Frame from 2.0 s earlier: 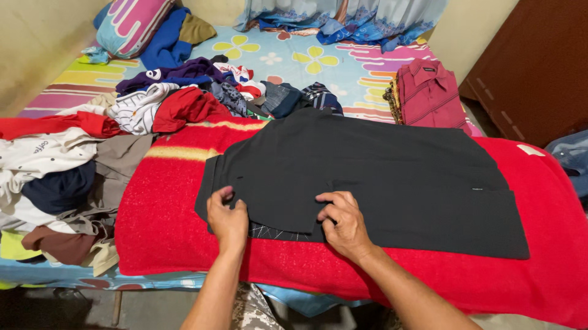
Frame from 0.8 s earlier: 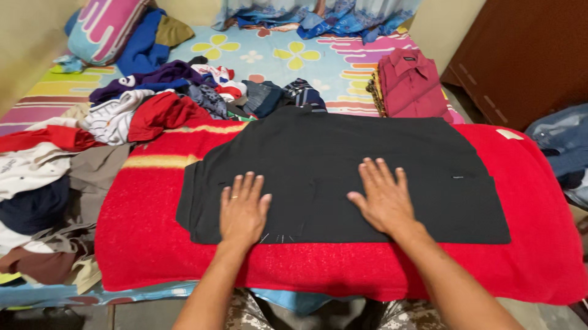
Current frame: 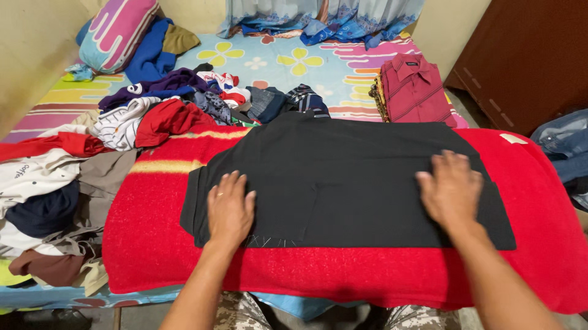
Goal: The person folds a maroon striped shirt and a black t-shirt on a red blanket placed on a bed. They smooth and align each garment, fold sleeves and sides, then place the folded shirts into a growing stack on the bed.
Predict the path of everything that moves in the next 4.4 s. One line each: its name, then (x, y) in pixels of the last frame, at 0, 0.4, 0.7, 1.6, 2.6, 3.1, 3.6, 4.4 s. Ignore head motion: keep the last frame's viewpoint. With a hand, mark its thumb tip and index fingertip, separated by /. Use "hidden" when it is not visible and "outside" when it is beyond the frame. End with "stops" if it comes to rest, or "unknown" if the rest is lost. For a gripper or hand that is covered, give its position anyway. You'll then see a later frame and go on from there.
black short-sleeved shirt: (347, 183) (347, 181) (359, 183) (353, 179) (358, 186) (360, 191) (358, 191) (348, 178)
left hand: (251, 194)/(241, 176) (272, 169)/(267, 154) (230, 141)/(222, 149) (278, 174)/(283, 171) (255, 91)/(251, 83) (257, 139)/(256, 144) (254, 129)/(250, 129) (297, 165)/(296, 150)
right hand: (421, 176)/(438, 156) (299, 192)/(301, 166) (291, 194)/(292, 174) (294, 193)/(293, 175) (291, 191)/(292, 176) (291, 192)/(292, 176) (291, 191)/(292, 176) (320, 180)/(320, 161)

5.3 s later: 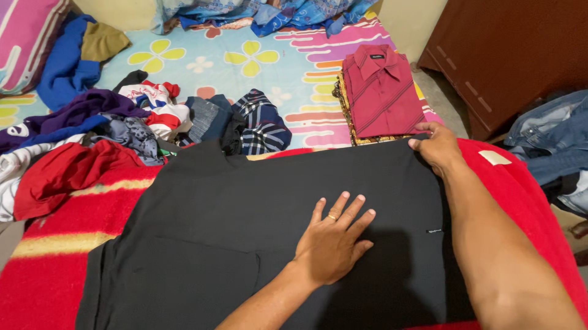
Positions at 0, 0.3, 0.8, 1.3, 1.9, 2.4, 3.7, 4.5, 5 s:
black short-sleeved shirt: (294, 238) (299, 242) (315, 241) (310, 239) (315, 234) (315, 235) (300, 284) (297, 293) (300, 288)
left hand: (370, 246)/(371, 212) (328, 236)/(326, 203) (137, 210)/(134, 213) (170, 206)/(158, 198) (177, 145)/(171, 156) (188, 141)/(189, 140) outside/(114, 312) (226, 290)/(232, 276) (199, 269)/(188, 247)
right hand: (409, 142)/(418, 125) (398, 155)/(408, 132) (405, 180)/(414, 156) (342, 194)/(345, 168) (413, 149)/(427, 135) (429, 142)/(431, 136) (511, 277)/(492, 262) (343, 316)/(340, 292) (341, 309)/(340, 289)

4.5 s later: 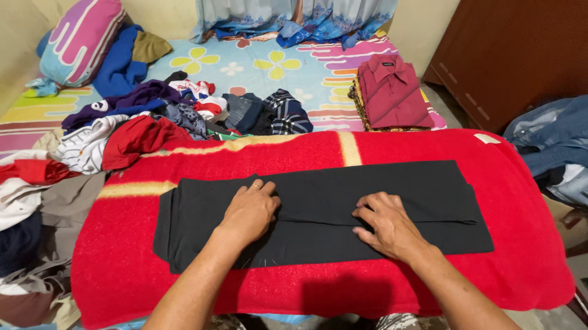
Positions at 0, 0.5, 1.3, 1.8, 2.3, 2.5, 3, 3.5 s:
left hand: (270, 215)/(274, 205) (248, 201)/(240, 185) (216, 233)/(214, 228) (191, 171)/(182, 180) (276, 183)/(274, 166) (268, 188)/(262, 169) (368, 217)/(370, 199) (375, 222)/(370, 217)
right hand: (358, 232)/(356, 215) (357, 229)/(355, 214) (353, 224)/(355, 217) (324, 169)/(325, 159) (294, 186)/(298, 161) (335, 190)/(342, 162) (434, 159)/(439, 158) (435, 156)/(443, 155)

